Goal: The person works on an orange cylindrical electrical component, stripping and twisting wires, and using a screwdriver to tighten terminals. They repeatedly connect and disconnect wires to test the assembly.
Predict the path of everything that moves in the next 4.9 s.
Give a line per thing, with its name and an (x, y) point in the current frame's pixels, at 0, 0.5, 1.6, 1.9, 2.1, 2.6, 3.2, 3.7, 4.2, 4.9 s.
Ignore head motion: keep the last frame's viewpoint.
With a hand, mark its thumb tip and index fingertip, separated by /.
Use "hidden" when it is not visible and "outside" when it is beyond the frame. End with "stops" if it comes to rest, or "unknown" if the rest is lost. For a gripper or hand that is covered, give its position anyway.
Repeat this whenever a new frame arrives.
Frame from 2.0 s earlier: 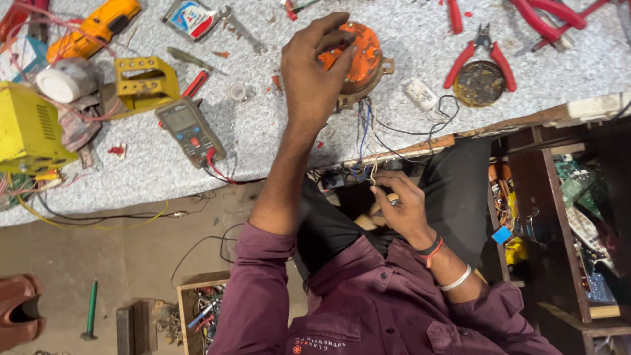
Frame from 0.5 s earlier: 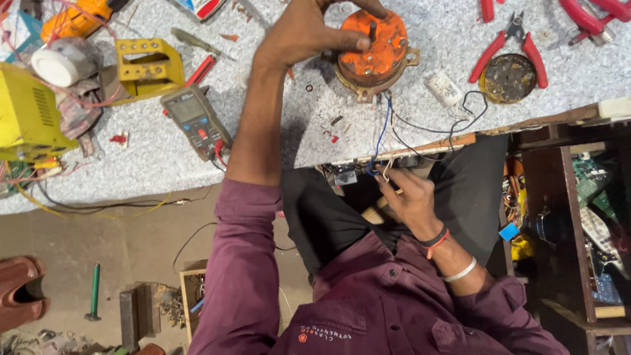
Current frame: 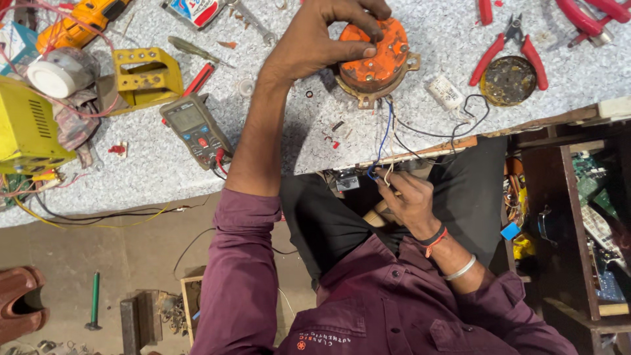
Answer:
large red-handled pliers: (592, 12) (592, 12) hidden hidden hidden hidden hidden hidden hidden (576, 3)
left hand: (372, 58)/(375, 37) (365, 58)/(370, 37) (369, 56)/(371, 38) (369, 55)/(373, 37) (370, 54)/(375, 38) (373, 54)/(376, 40) (370, 53)/(382, 43) (378, 52)/(368, 35) (371, 54)/(365, 39) (383, 49)/(359, 40)
right hand: (380, 181)/(380, 169) (380, 182)/(378, 168) (381, 191)/(383, 182) (380, 191)/(383, 182) (381, 191)/(383, 181) (380, 190)/(383, 182) (381, 188)/(384, 180) (386, 189)/(388, 178) (563, 106)/(564, 104) (558, 49)/outside

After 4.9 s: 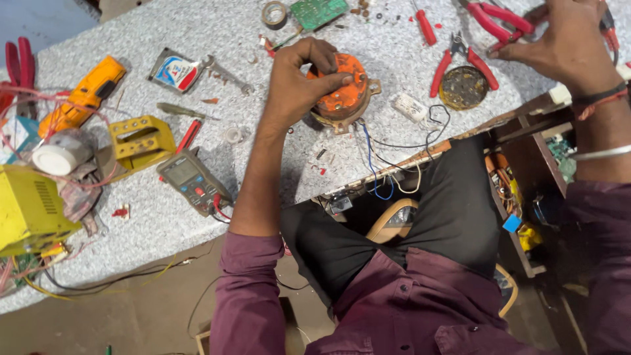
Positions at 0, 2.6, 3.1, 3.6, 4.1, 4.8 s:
orange cylindrical motor with wires: (339, 89) hidden hidden (299, 65) stops
red T-handle socket wrench: (485, 20) (461, 66) (442, 69) (417, 79) (417, 72) (422, 76)
large red-handled pliers: (496, 17) (469, 29) stops
right hand: (501, 52)/(528, 5) (546, 89)/(522, 95) (529, 89)/(512, 92) (486, 115)/(476, 106) (463, 91)/(452, 74) (483, 96)/(468, 91)

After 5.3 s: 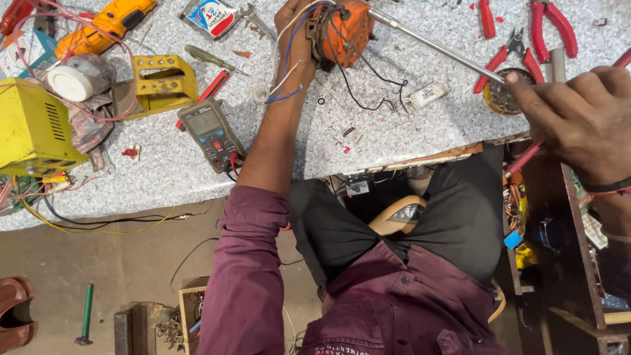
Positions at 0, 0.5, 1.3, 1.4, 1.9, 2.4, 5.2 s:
red T-handle socket wrench: (468, 65) (465, 74) (468, 71) (468, 71) (469, 71) (471, 79) (443, 108)
left hand: outside/(319, 0) outside outside outside outside outside outside
right hand: (522, 100)/(510, 79) (512, 109)/(503, 93) (514, 108)/(509, 83) (509, 110)/(506, 88) (511, 110)/(506, 83) (521, 102)/(504, 88) (487, 134)/(476, 130)

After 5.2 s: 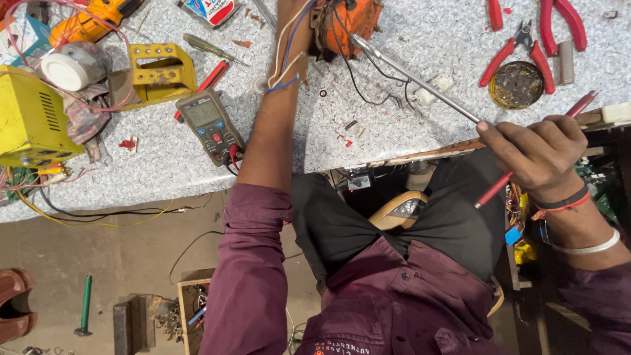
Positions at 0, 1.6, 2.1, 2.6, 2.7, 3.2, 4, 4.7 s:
orange cylindrical motor with wires: (347, 25) (335, 25) (337, 29) (319, 24) (318, 22) (316, 24) (339, 26) (343, 27)
red T-handle socket wrench: (449, 102) (476, 84) (473, 69) (482, 65) (479, 62) (486, 75) (474, 90) (469, 92)
left hand: outside outside outside outside outside outside outside/(292, 1) outside/(324, 3)
right hand: (493, 129)/(482, 125) (521, 114)/(515, 104) (516, 96)/(514, 86) (531, 63)/(529, 96) (525, 61)/(532, 100) (513, 106)/(518, 87) (514, 110)/(517, 95) (501, 110)/(504, 94)

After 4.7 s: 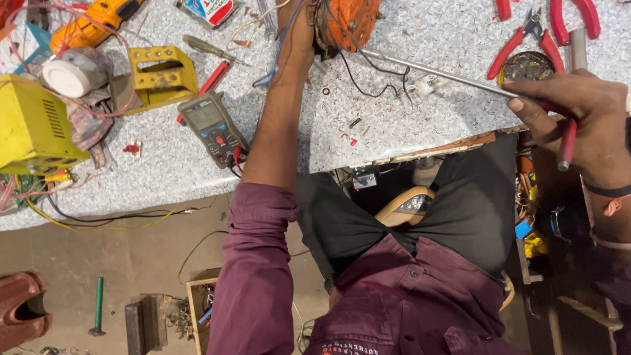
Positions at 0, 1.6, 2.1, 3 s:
orange cylindrical motor with wires: (345, 22) (354, 23) stops
red T-handle socket wrench: (478, 85) (606, 5) outside outside
left hand: outside outside/(307, 11) outside outside
right hand: (511, 102)/(514, 86) (588, 31)/outside (494, 71)/(504, 43) (462, 28)/(443, 27)

